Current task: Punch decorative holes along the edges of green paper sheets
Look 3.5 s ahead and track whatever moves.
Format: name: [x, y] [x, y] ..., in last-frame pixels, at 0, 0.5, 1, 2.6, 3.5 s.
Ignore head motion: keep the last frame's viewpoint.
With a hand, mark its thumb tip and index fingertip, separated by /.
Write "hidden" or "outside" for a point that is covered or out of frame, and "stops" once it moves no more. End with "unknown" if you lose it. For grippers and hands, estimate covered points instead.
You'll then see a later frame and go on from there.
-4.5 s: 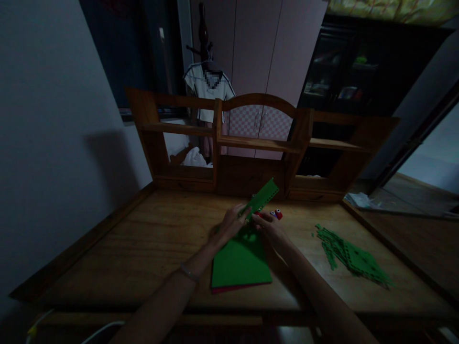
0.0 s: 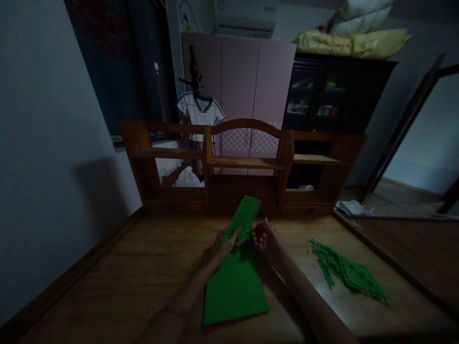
green paper sheet with punched edge: [242, 219] [241, 217] [243, 217] [245, 224] [234, 212]

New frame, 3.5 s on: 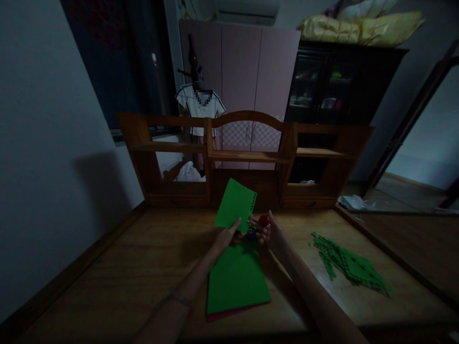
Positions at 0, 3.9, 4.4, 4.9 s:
green paper sheet with punched edge: [236, 205] [224, 201] stops
red craft punch: [263, 221] [282, 230] [282, 230] hidden
left hand: [240, 220]/[241, 222] [232, 216]/[234, 228] stops

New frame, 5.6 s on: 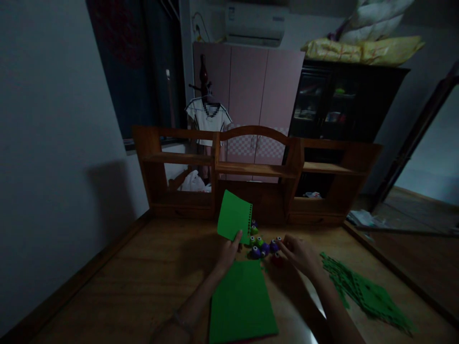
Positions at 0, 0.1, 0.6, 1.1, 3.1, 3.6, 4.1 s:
green paper sheet with punched edge: [235, 217] [234, 216] [222, 213] [219, 213] [223, 222] stops
lime green craft punch: [260, 242] [260, 242] [260, 242] [260, 242] [265, 230] [268, 231] [264, 233]
left hand: [240, 233]/[243, 245] [240, 232]/[243, 242] [231, 226]/[234, 240] [229, 227]/[231, 241] [241, 232]/[242, 243] [241, 233]/[241, 246] [243, 235]/[242, 233]
right hand: [281, 243]/[287, 249] [286, 238]/[288, 241] [284, 238]/[281, 235] [285, 239]/[283, 237] [269, 232]/[265, 225] [264, 232]/[260, 225] [268, 228]/[260, 235]

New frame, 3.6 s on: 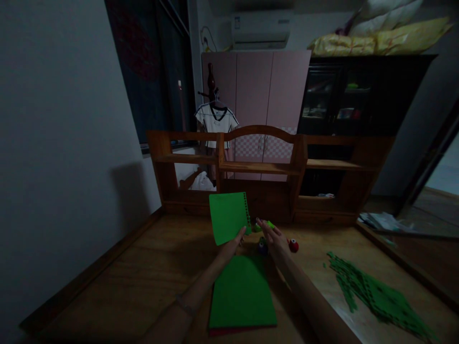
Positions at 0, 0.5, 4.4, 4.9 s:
lime green craft punch: [270, 226] [265, 228] [254, 233] [254, 234]
left hand: [243, 229]/[244, 241] [245, 230]/[245, 229] [245, 232]/[249, 242] [246, 234]/[249, 239]
right hand: [266, 227]/[263, 221] [269, 223]/[262, 230] [252, 237]/[251, 236] [253, 237]/[251, 237]

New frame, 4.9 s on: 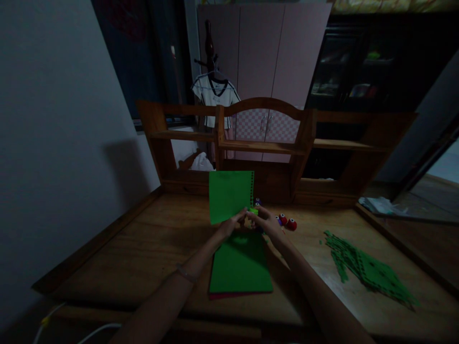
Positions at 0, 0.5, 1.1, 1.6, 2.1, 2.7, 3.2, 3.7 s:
right hand: [253, 215]/[251, 215] [255, 212]/[254, 218] [253, 213]/[252, 217] [253, 213]/[251, 216] [255, 211]/[251, 216] [256, 213]/[254, 218] [253, 214]/[252, 215] [263, 206]/[258, 212]

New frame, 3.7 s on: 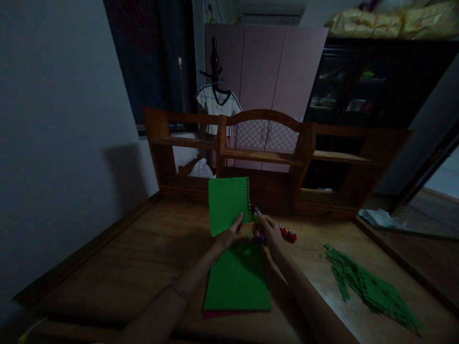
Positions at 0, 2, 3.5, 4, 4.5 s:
green paper sheet with punched edge: [229, 204] [227, 208] [228, 220] stops

